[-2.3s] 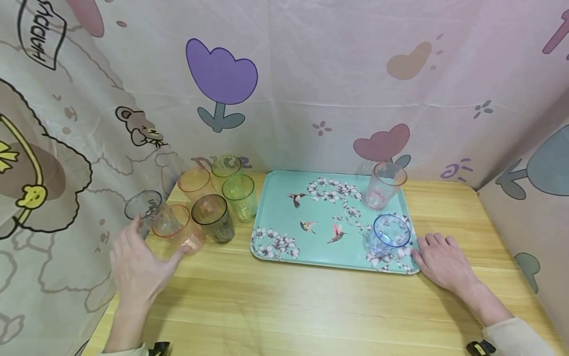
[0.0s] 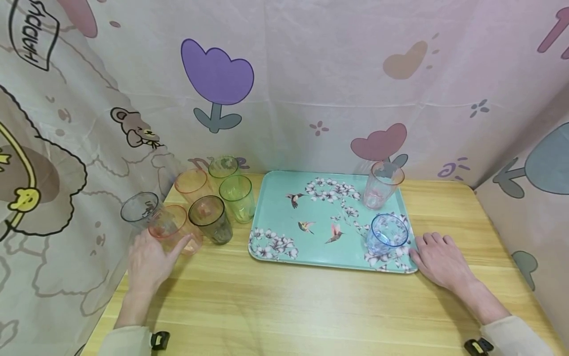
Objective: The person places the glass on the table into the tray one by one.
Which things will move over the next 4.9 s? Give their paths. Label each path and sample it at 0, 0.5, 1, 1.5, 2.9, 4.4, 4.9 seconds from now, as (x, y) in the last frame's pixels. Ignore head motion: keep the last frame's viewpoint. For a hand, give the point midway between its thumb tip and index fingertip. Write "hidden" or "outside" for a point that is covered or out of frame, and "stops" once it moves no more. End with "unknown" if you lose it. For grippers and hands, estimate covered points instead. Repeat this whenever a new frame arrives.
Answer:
pink translucent glass: (174, 229) (173, 232) (172, 236) (172, 244) (223, 252) (277, 241) (286, 230)
left hand: (164, 240) (161, 241) (158, 249) (158, 257) (207, 263) (263, 251) (274, 242)

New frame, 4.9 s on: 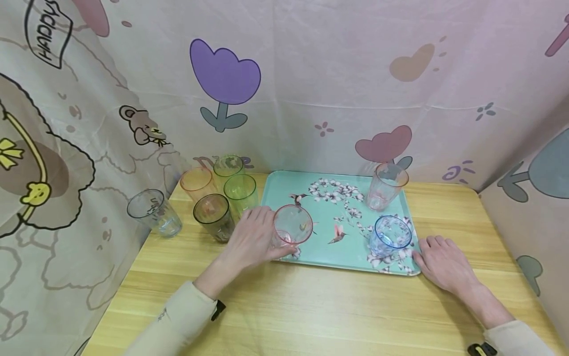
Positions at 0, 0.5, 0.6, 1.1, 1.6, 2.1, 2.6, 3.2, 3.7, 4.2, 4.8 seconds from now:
pink translucent glass: (290, 229) (296, 215) (297, 213) (312, 203) (323, 196) (334, 189) (339, 186) (348, 181) stops
left hand: (277, 241) (288, 222) (289, 218) (305, 210) (317, 200) (327, 192) (333, 187) (342, 178) stops

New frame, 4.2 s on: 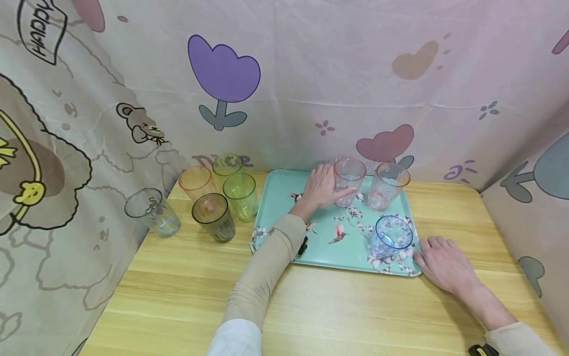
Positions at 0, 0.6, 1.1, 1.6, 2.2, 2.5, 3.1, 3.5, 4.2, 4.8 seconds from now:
left hand: (341, 178) (341, 179) (338, 180) (333, 181) (330, 189) (324, 195) (313, 208) (303, 214) (264, 213) (219, 205)

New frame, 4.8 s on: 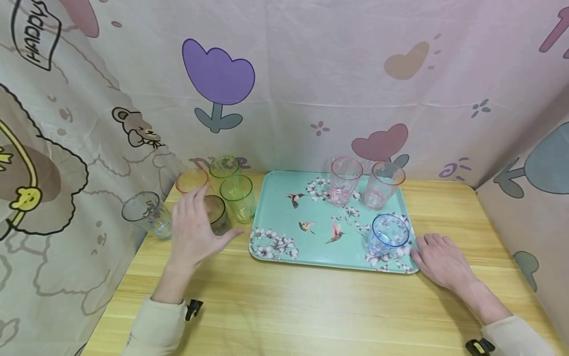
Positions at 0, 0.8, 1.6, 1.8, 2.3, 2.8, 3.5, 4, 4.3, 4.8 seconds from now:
dark gray translucent glass: (215, 217) (215, 217) (212, 219) (212, 219) (212, 218) (212, 218) (215, 222) (223, 229) (226, 232) (237, 234)
left hand: (216, 207) (196, 217) (200, 225) (201, 225) (203, 222) (203, 221) (201, 233) (207, 238) (211, 245) (221, 246)

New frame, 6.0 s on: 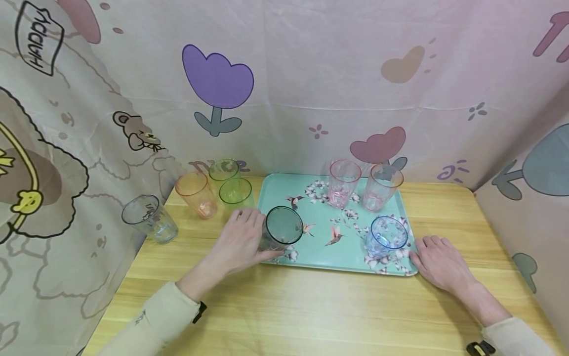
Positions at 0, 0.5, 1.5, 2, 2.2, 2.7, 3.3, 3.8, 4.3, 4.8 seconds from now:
dark gray translucent glass: (281, 232) (297, 231) (321, 229) (330, 226) (333, 225) (341, 226) (346, 227) stops
left hand: (266, 240) (282, 239) (308, 235) (320, 231) (324, 231) (331, 231) (336, 231) (338, 231) (336, 231) (320, 231)

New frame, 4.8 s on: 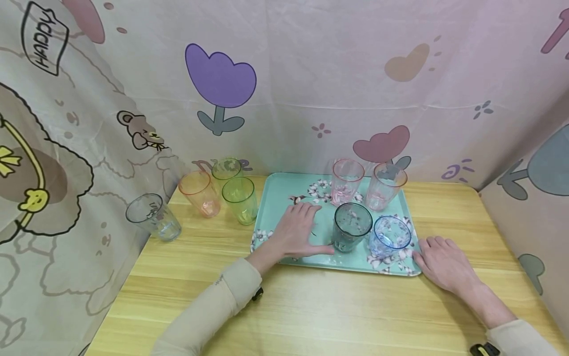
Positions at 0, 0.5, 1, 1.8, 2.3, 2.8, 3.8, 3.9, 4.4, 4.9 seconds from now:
left hand: (323, 230) (303, 232) (279, 224) (235, 199) (221, 196) (227, 202) (231, 202) (231, 202) (232, 204) (236, 209)

